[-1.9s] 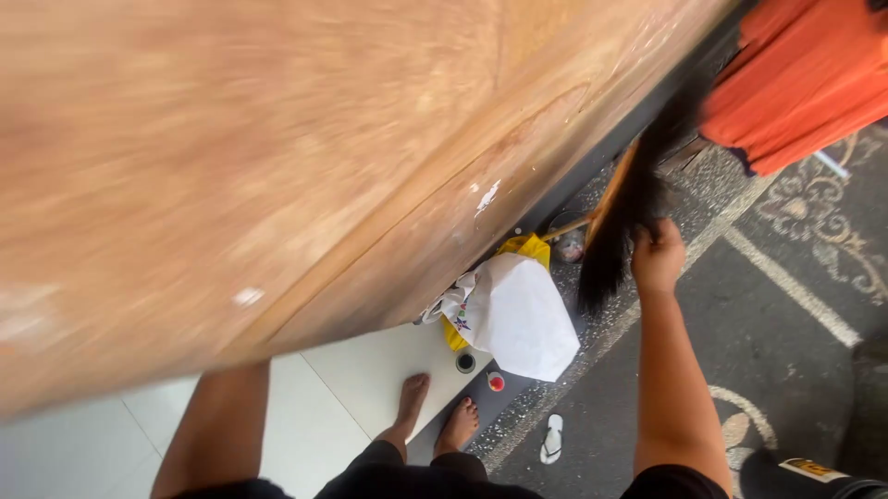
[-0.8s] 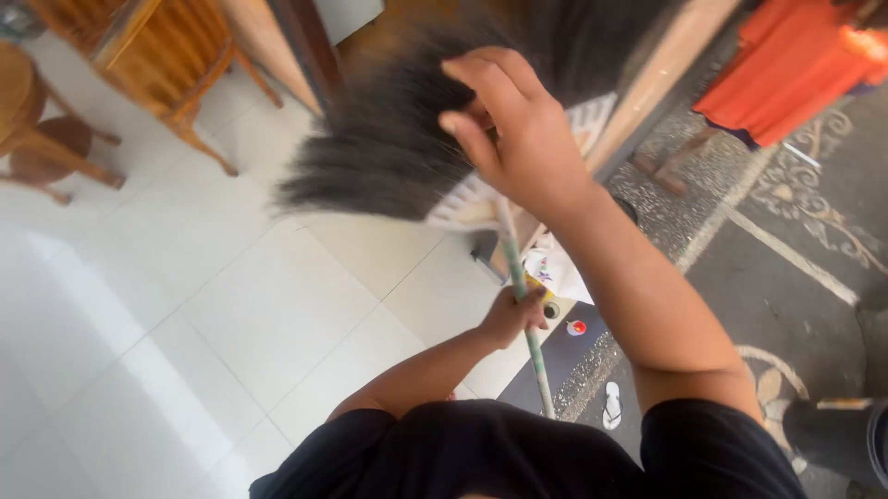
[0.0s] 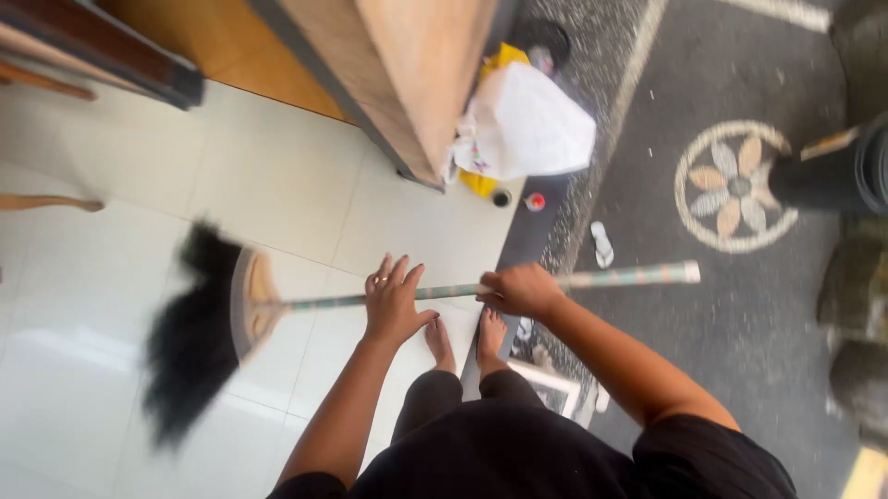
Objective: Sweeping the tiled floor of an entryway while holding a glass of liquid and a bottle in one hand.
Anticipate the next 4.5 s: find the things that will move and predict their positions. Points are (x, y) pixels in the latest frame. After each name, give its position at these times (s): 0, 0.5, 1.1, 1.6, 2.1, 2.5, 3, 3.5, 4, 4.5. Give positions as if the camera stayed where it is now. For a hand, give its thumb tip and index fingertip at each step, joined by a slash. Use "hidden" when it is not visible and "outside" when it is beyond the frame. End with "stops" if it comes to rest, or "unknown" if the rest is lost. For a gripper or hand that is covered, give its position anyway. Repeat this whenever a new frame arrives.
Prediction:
black-bristled broom: (361, 299) (452, 249) (463, 214) (458, 202) (468, 207) (462, 205) (450, 223) (418, 243) (275, 268) (120, 291)
glass of dark liquid: (501, 198) (501, 198) (501, 198) (497, 198) (475, 225) (471, 227) (461, 246) (436, 275) (326, 294) (190, 306)
squeeze bottle with red cap: (536, 202) (536, 202) (536, 202) (536, 202) (536, 202) (534, 200) (514, 215) (512, 270) (400, 295) (268, 272)
left hand: (436, 303)/(419, 271) (447, 255)/(438, 258) (459, 223)/(455, 209) (463, 215)/(470, 203) (478, 231)/(479, 209) (479, 231)/(473, 210) (467, 250)/(462, 229) (447, 285)/(437, 253) (347, 326)/(308, 287) (229, 307)/(183, 290)
right hand: (481, 295)/(492, 289) (510, 259)/(510, 254) (497, 213)/(502, 188) (494, 208)/(496, 188) (470, 229)/(477, 203) (532, 200)/(536, 190) (517, 210)/(517, 205) (522, 243)/(513, 243) (330, 370)/(318, 282) (184, 387)/(117, 292)

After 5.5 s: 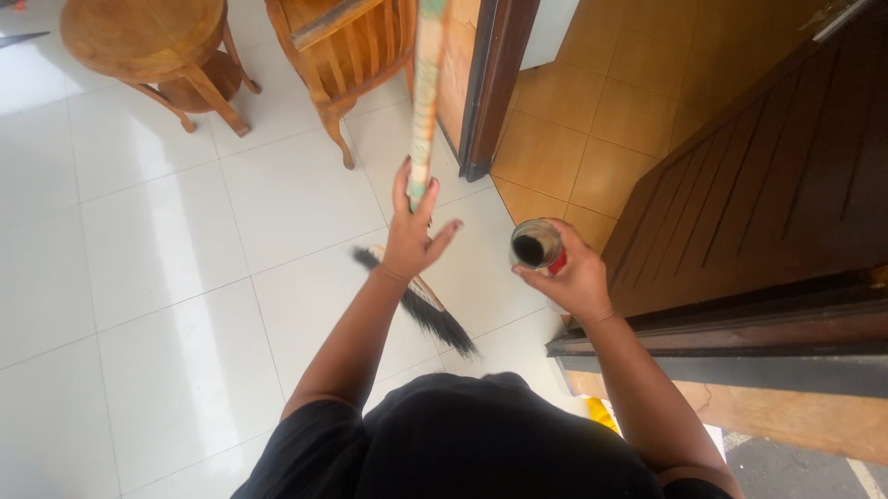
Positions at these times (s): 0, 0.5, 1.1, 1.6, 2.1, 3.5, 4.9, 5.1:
black-bristled broom: (418, 191) (467, 25) outside (288, 25) (353, 3) outside (497, 78) (501, 92)
glass of dark liquid: (534, 245) (605, 117) (676, 61) (670, 48) outside outside outside outside
squeeze bottle with red cap: (558, 262) (621, 143) (686, 92) (674, 82) (659, 16) outside outside outside
left hand: (464, 234)/(441, 184) (475, 22)/outside outside (296, 28)/(319, 55) (356, 3)/(363, 12) outside/(404, 33) outside outside
right hand: (514, 272)/(541, 222) (586, 139)/(615, 99) (652, 74)/(684, 44) (657, 62)/(685, 35) (628, 3)/outside outside outside outside

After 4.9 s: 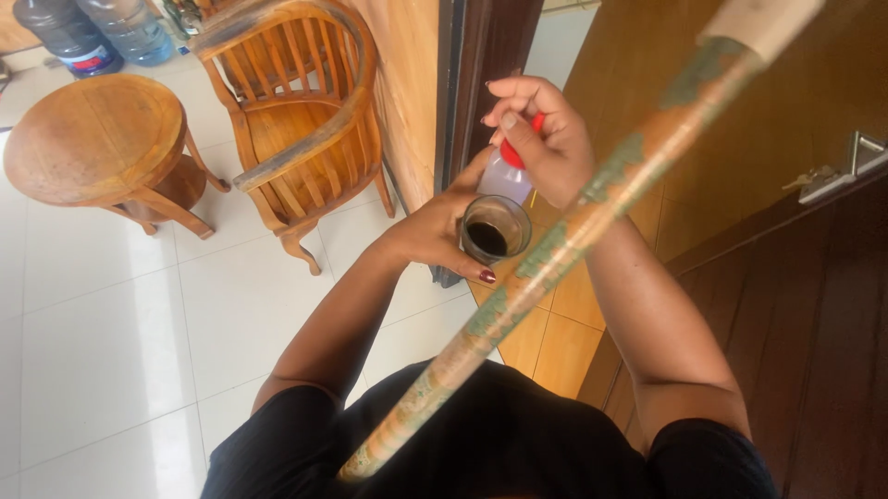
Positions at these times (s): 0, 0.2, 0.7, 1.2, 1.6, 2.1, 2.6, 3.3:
black-bristled broom: (402, 420) (408, 436) (402, 457) (399, 455) (404, 442) (405, 441) (378, 411) (378, 340)
glass of dark liquid: (493, 230) (496, 236) (446, 241) (444, 244) (449, 233) (453, 244) (431, 233) (385, 209)
squeeze bottle with red cap: (512, 166) (495, 174) (446, 174) (418, 181) (429, 170) (438, 177) (424, 174) (362, 157)
left hand: (485, 276)/(514, 215) (490, 287)/(512, 229) (450, 293)/(463, 229) (449, 294)/(450, 235) (458, 285)/(456, 224) (456, 297)/(464, 236) (443, 277)/(452, 217) (403, 240)/(397, 186)
right hand: (507, 114)/(497, 89) (485, 130)/(476, 105) (453, 172)/(427, 121) (415, 177)/(397, 138) (428, 160)/(412, 127) (445, 176)/(422, 139) (446, 131)/(437, 77) outside

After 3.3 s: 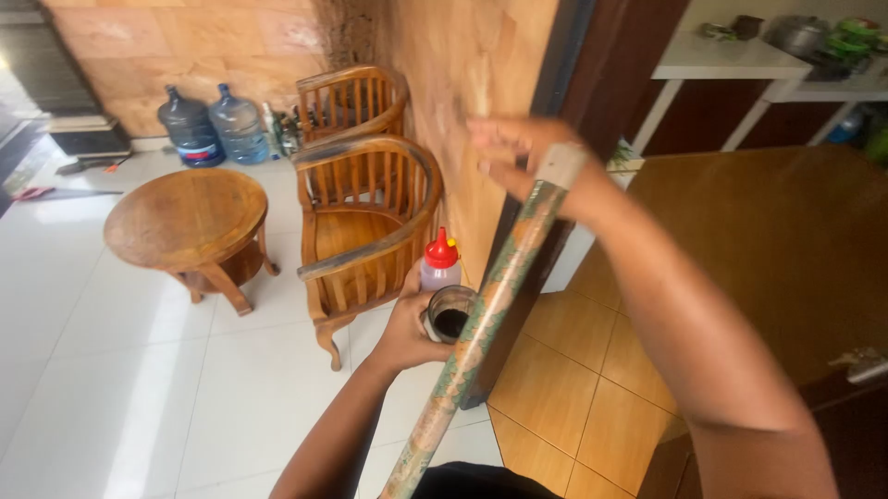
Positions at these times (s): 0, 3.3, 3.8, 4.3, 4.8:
black-bristled broom: (423, 444) (460, 456) (435, 480) outside outside
glass of dark liquid: (451, 316) (545, 300) (488, 283) (476, 300) (497, 319)
squeeze bottle with red cap: (440, 269) (548, 249) (474, 233) (450, 256) (467, 262)
left hand: (462, 347)/(464, 298) (546, 336)/(558, 284) (498, 323)/(497, 275) (498, 339)/(483, 293) (511, 365)/(495, 305)

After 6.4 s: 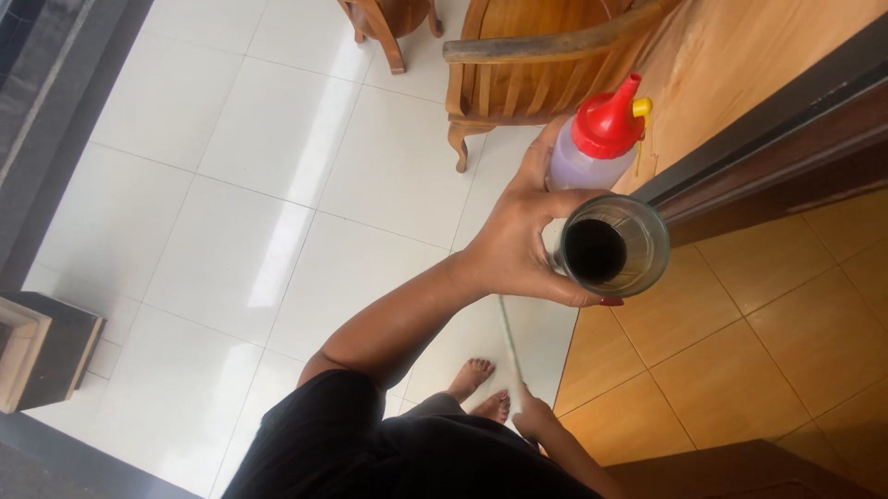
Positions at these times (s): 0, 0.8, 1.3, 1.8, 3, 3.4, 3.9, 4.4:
black-bristled broom: (506, 326) (555, 224) (511, 340) (653, 425) (474, 417) (430, 374) (480, 465) outside
glass of dark liquid: (608, 247) (561, 228) (604, 307) (481, 392) (405, 407) (432, 434) (311, 449) (342, 436)
squeeze bottle with red cap: (597, 146) (543, 142) (582, 212) (461, 315) (383, 316) (412, 337) (331, 385) (358, 367)
left hand: (598, 304)/(618, 212) (574, 265)/(580, 189) (602, 358)/(612, 270) (502, 453)/(504, 371) (415, 451)/(409, 377) (424, 486)/(433, 407) outside/(346, 443) (339, 478)/(361, 429)
right hand: (526, 414)/(525, 376) (534, 355)/(545, 332) (555, 481)/(561, 443) (604, 477)/(618, 479) (480, 473)/(491, 460) (446, 449)/(453, 434) outside outside

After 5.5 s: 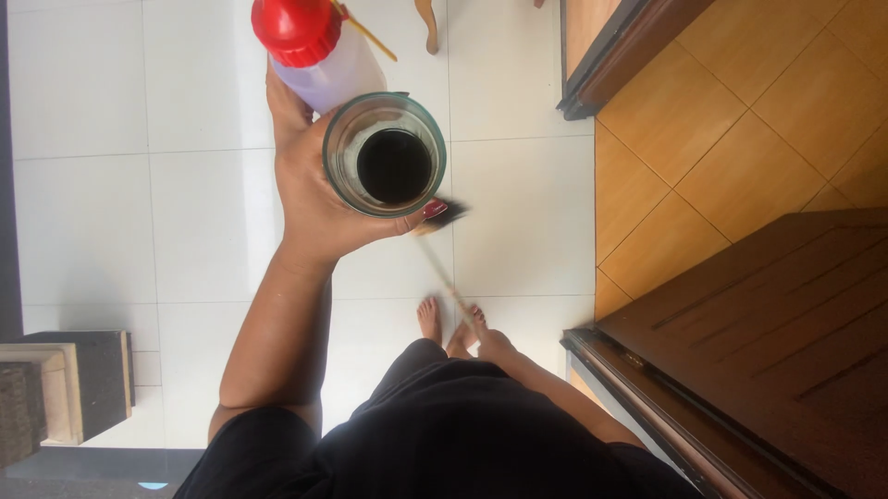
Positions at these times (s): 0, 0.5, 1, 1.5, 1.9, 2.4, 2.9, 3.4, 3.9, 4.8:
black-bristled broom: (437, 266) (496, 126) (364, 160) (434, 137) (456, 171) (336, 103) outside outside outside (281, 60)
glass of dark liquid: (386, 157) (229, 29) outside (181, 3) (177, 39) outside outside outside outside outside
squeeze bottle with red cap: (319, 58) outside outside outside outside outside outside outside outside outside
left hand: (439, 208)/(399, 118) (291, 79)/outside outside (251, 53)/outside (245, 85)/(187, 9) outside outside outside outside outside
right hand: (489, 335)/(487, 313) (496, 208)/(509, 190) (408, 207)/(414, 195) (473, 231)/(478, 205) (480, 238)/(482, 218) (382, 160)/(380, 136) (337, 14)/outside outside (335, 52)/(352, 40) (350, 117)/(352, 99)

